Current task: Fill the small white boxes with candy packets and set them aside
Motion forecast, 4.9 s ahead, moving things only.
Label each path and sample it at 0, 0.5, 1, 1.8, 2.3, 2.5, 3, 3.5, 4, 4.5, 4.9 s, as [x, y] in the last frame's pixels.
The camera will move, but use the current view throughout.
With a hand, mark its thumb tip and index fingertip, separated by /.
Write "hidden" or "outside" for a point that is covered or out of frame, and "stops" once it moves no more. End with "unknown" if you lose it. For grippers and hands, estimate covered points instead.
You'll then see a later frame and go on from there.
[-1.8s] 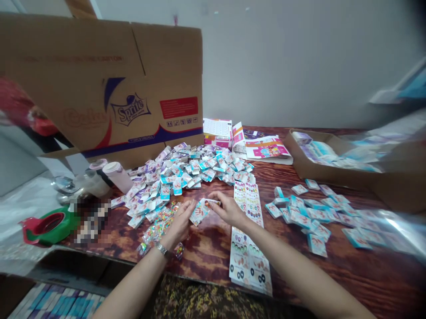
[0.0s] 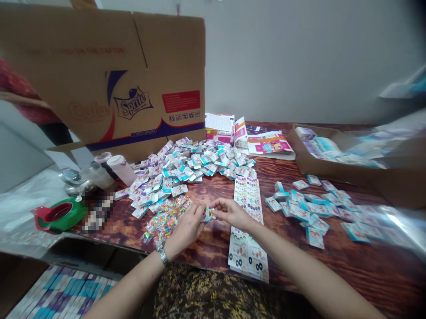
small white and blue box: [206, 214] [209, 213] [212, 213] [218, 214] [219, 215] [216, 214] [217, 214] [279, 191] stops
colorful sticker sheet: [248, 225] [248, 225] [248, 225] [248, 225] [248, 225] [248, 225] [248, 225] [248, 225] [248, 225] [257, 211] [233, 222]
left hand: [200, 220]/[209, 208] [205, 217]/[212, 203] [208, 218]/[216, 203] [214, 222]/[221, 213] [216, 222]/[222, 211] [215, 221]/[220, 209] [212, 219]/[215, 200] [231, 229]/[229, 206] [229, 230]/[232, 218] [242, 227]/[239, 204] [229, 214]/[228, 211]
right hand: [211, 213]/[210, 208] [212, 209]/[211, 205] [218, 211]/[214, 205] [217, 213]/[218, 205] [224, 214]/[221, 209] [221, 212]/[218, 207] [222, 215]/[216, 209] [280, 202]/[274, 193] [254, 222]/[250, 199] [256, 209]/[246, 204] [237, 234]/[226, 234]

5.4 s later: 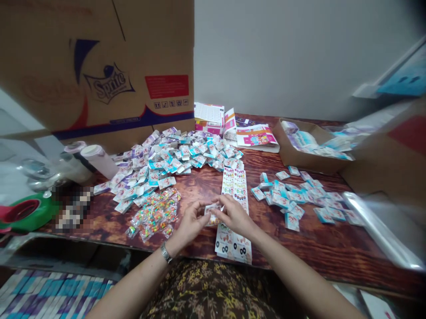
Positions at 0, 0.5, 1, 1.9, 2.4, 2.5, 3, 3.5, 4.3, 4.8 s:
small white and blue box: [167, 182] [167, 182] [167, 182] [168, 181] [185, 195] [187, 195] [195, 201] [199, 203] stops
colorful sticker sheet: [212, 214] [193, 218] [190, 199] [190, 196] [192, 190] [193, 191] [198, 198] [203, 199] hidden hidden
clear packet of colorful candy: hidden hidden [181, 203] [191, 200] [193, 194] [194, 196] [200, 202] hidden hidden hidden
left hand: [213, 215]/[213, 206] [186, 214]/[190, 211] [197, 216]/[193, 203] [165, 182]/[168, 176] [180, 201]/[183, 187] [180, 202]/[185, 189] [182, 206]/[194, 191] [194, 210]/[202, 194] stops
right hand: [215, 207]/[213, 202] [196, 217]/[197, 221] [196, 198]/[196, 198] [196, 199]/[194, 198] [194, 191]/[194, 194] [195, 193]/[196, 196] [200, 200]/[201, 201] [202, 202]/[200, 195] stops

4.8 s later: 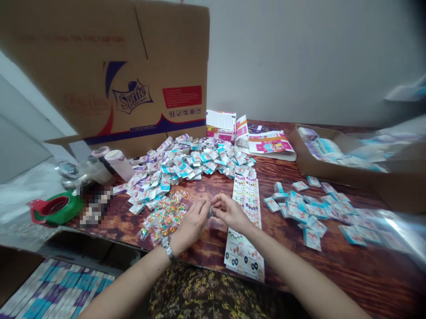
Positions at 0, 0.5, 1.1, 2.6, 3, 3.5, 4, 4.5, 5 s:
colorful sticker sheet: [246, 217] [246, 217] [246, 217] [246, 217] [246, 217] [248, 221] [248, 219] [251, 221] [237, 222]
left hand: [206, 215]/[214, 201] [207, 219]/[216, 205] [212, 218]/[216, 208] [235, 228]/[234, 203] [227, 231]/[230, 216] [237, 226]/[235, 203] [249, 251]/[253, 231] [239, 222]/[237, 204] [232, 215]/[233, 214]
right hand: [212, 210]/[213, 204] [213, 210]/[211, 198] [219, 211]/[215, 205] [268, 207]/[266, 196] [267, 213]/[266, 192] [256, 208]/[251, 207] [252, 210]/[246, 207] [275, 183]/[265, 179] [242, 211]/[232, 207]

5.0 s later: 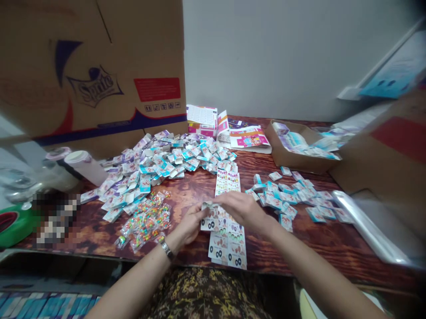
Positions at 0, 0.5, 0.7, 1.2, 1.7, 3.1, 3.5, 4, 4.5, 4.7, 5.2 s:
small white and blue box: hidden hidden hidden hidden hidden hidden [162, 172] [179, 202] [191, 203] [190, 204] [194, 205]
colorful sticker sheet: [218, 217] [209, 215] [209, 211] [198, 216] [193, 200] [183, 199] [182, 200] [196, 195] [200, 197] [197, 199] [197, 202]
left hand: [213, 211]/[214, 209] [204, 205]/[209, 207] [211, 215]/[212, 206] [200, 216]/[197, 211] [176, 201]/[172, 192] [184, 219]/[186, 209] [165, 178]/[170, 176] [183, 195]/[188, 189] [190, 211]/[186, 201] [189, 209]/[189, 198] [179, 214]/[188, 199]
right hand: [222, 206]/[213, 204] [214, 212]/[209, 210] [212, 210]/[209, 199] [202, 222]/[195, 219] [192, 201]/[192, 203] [186, 205]/[183, 203] [187, 204]/[183, 204] [196, 196]/[195, 197] [199, 197]/[198, 197] [197, 199]/[196, 197] [198, 204]/[197, 195]

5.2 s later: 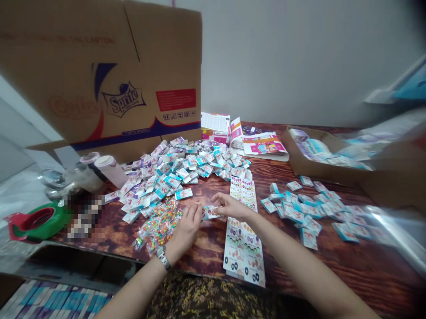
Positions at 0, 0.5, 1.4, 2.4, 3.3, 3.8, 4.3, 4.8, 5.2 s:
small white and blue box: [210, 213] [209, 214] [207, 216] [210, 215] [208, 216] [209, 218] [246, 211] [280, 204] [306, 199]
left hand: [195, 220]/[204, 206] [199, 221]/[207, 208] [203, 224]/[207, 209] [202, 225]/[210, 209] [205, 223]/[211, 210] [206, 224]/[207, 203] [214, 227]/[217, 207] [228, 241]/[231, 225] [228, 239]/[233, 226]
right hand: [213, 212]/[212, 202] [212, 213]/[209, 203] [213, 215]/[212, 212] [213, 218]/[210, 208] [214, 216]/[210, 211] [214, 220]/[207, 212] [219, 226]/[217, 205] unknown

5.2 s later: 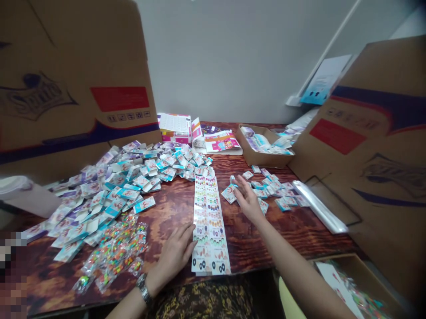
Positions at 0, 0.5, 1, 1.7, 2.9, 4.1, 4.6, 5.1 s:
colorful sticker sheet: [209, 222] [209, 222] [202, 219] [187, 230] [159, 219] [152, 228] [149, 228] [155, 217]
left hand: [194, 241]/[197, 226] [198, 245]/[202, 231] [198, 231]/[196, 212] [185, 225]/[188, 224] [165, 235]/[159, 226] [130, 245]/[131, 235] unknown
right hand: [237, 189]/[239, 175] [216, 221]/[212, 198] [210, 211]/[203, 210] [191, 226]/[188, 215] [166, 216]/[169, 219] [161, 227]/[159, 230] [161, 226]/[157, 229] [165, 215]/[161, 213]

